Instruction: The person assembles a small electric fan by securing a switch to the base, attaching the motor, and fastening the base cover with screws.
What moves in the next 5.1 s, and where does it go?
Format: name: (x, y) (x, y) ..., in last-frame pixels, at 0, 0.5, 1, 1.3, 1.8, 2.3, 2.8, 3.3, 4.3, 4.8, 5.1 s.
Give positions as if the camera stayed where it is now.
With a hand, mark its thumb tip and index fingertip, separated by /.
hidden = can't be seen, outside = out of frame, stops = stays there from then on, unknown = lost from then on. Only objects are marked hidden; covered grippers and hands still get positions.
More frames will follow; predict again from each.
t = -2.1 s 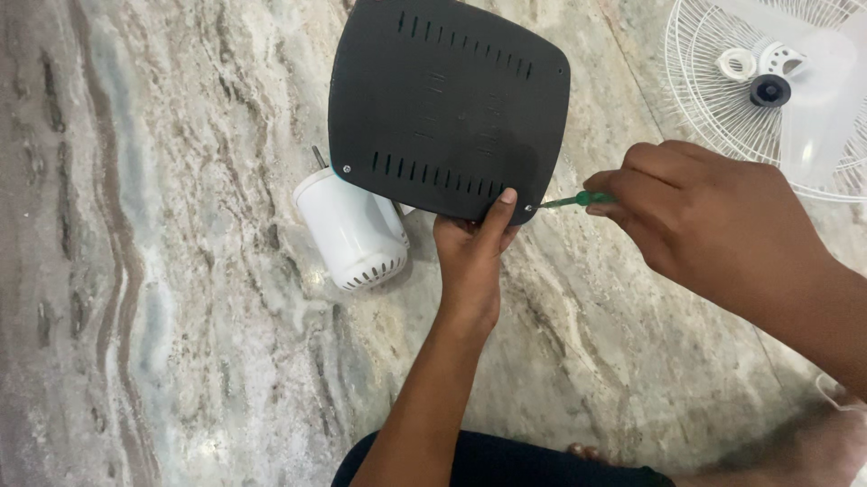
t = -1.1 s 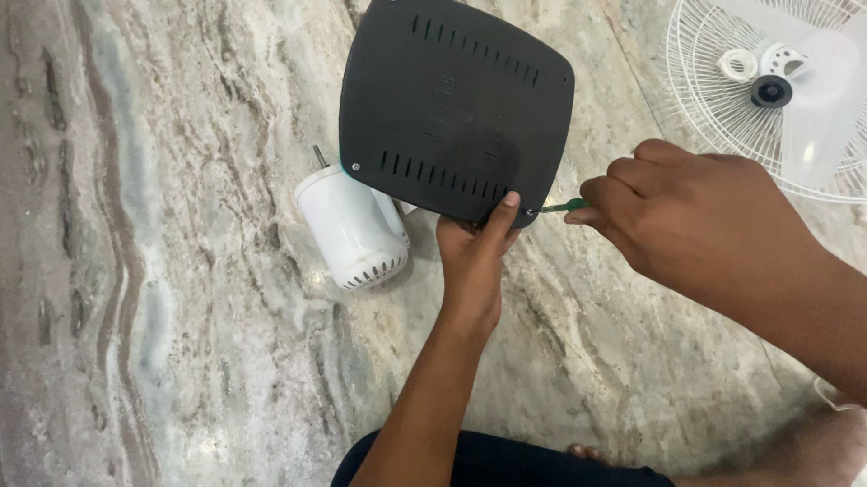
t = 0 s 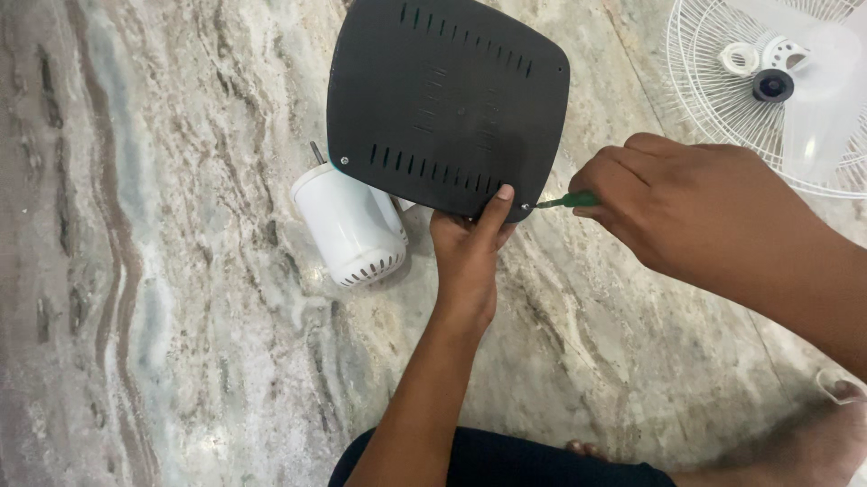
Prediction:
right hand: (592, 216)/(608, 189) (589, 217)/(596, 176) (579, 223)/(594, 186) (585, 222)/(609, 197) (588, 221)/(599, 188) (581, 222)/(597, 185) (570, 220)/(599, 193) (572, 226)/(605, 206) (590, 218)/(598, 182) (581, 226)/(620, 200) (579, 221)/(602, 194)

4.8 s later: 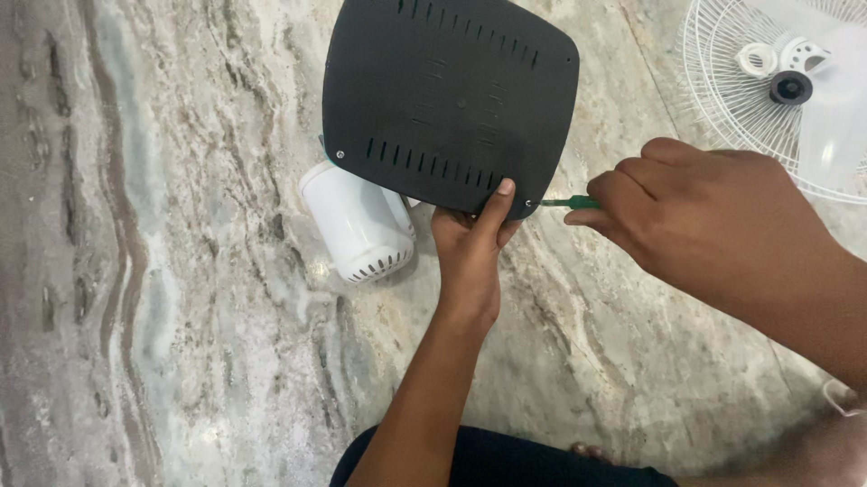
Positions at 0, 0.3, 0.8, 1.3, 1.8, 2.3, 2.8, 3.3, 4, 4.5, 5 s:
fan base with black cover and white motor: (447, 106) (446, 106) (446, 109) (432, 111) (421, 118) (418, 120) (411, 121) (423, 118) (409, 115) (418, 117) (426, 115)
green-handled screwdriver: (578, 203) (578, 204) (554, 207) (540, 208) (528, 205) (524, 208) (519, 211) (515, 211) (511, 205) (512, 213) (523, 211)
left hand: (507, 184)/(502, 173) (506, 183)/(500, 170) (502, 187)/(498, 174) (487, 186)/(481, 172) (471, 184)/(468, 166) (464, 177)/(468, 174) (458, 179)/(456, 171) (467, 177)/(466, 169) (454, 175)/(457, 165) (463, 179)/(464, 169) (470, 179)/(465, 164)
right hand: (594, 229)/(635, 204) (592, 224)/(617, 197) (596, 211)/(598, 187) (574, 233)/(617, 201) (604, 199)/(600, 189) (574, 205)/(566, 191) (572, 225)/(570, 201) (572, 214)/(570, 210) (575, 212)/(550, 201) (566, 220)/(539, 204) (525, 221)/(540, 226)

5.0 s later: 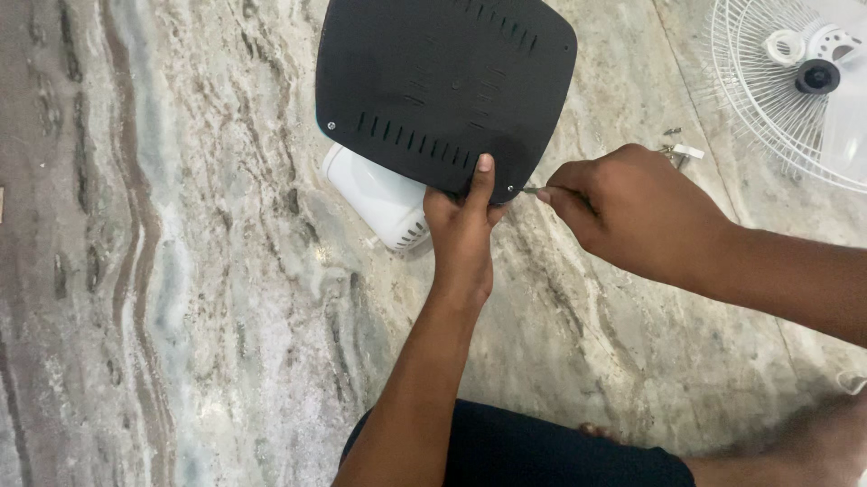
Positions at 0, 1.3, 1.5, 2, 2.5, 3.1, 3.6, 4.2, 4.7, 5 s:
green-handled screwdriver: (538, 192) (537, 190) (539, 191) (575, 194) (568, 187) (535, 186) (531, 195) (535, 191) (574, 193) (580, 191)
left hand: (485, 158)/(479, 145) (485, 161)/(481, 151) (488, 159)/(486, 151) (484, 154)/(475, 143) (478, 155)/(470, 143) (485, 157)/(481, 150) (488, 160)/(481, 152) (490, 159)/(493, 159) (491, 158)/(490, 154) (491, 160)/(481, 150)
right hand: (541, 201)/(554, 208) (542, 207)/(556, 206) (541, 201)/(549, 205) (544, 205)/(561, 189) (550, 208)/(561, 183) (572, 204)/(557, 180) (579, 210)/(553, 191) (530, 208)/(547, 208) (543, 199)/(554, 202) (545, 194)/(557, 204)

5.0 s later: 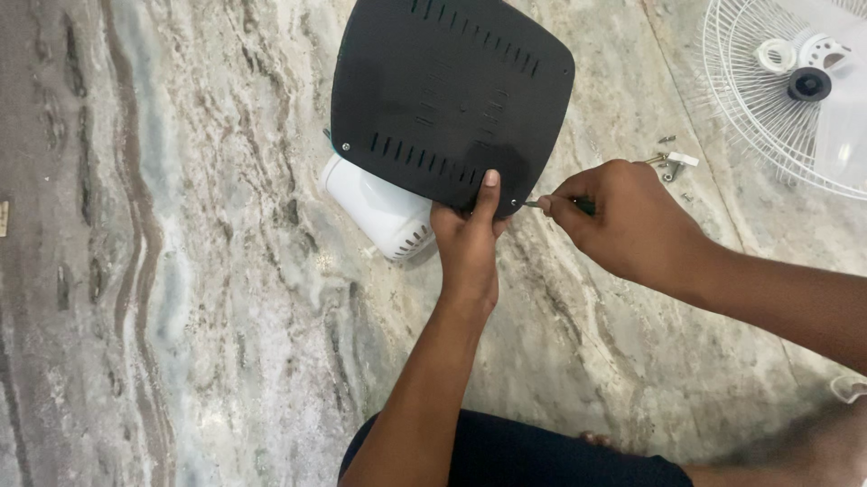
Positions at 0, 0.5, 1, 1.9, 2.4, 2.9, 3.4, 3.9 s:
fan base with black cover and white motor: (450, 107) (474, 109) (505, 117) (495, 109) (492, 94) (496, 89) (506, 91) (514, 94)
green-handled screwdriver: (578, 203) (651, 253) (700, 186) (710, 191) (697, 193) (730, 132) (721, 136) (716, 138)
small metal screw: (687, 198) (687, 198) hidden hidden hidden (677, 155) (659, 140) (656, 143)
left hand: (491, 173)/(481, 163) (497, 170)/(461, 164) (504, 176)/(463, 162) (474, 168)/(452, 152) (453, 166)/(456, 146) (491, 169)/(460, 141) (522, 177)/(496, 144) (531, 180)/(507, 150)
right hand: (544, 206)/(556, 216) (626, 253)/(634, 259) (690, 207)/(703, 186) (701, 209)/(704, 191) (699, 203)/(705, 194) (690, 157)/(684, 149) (665, 158)/(660, 140) (657, 155)/(659, 140)

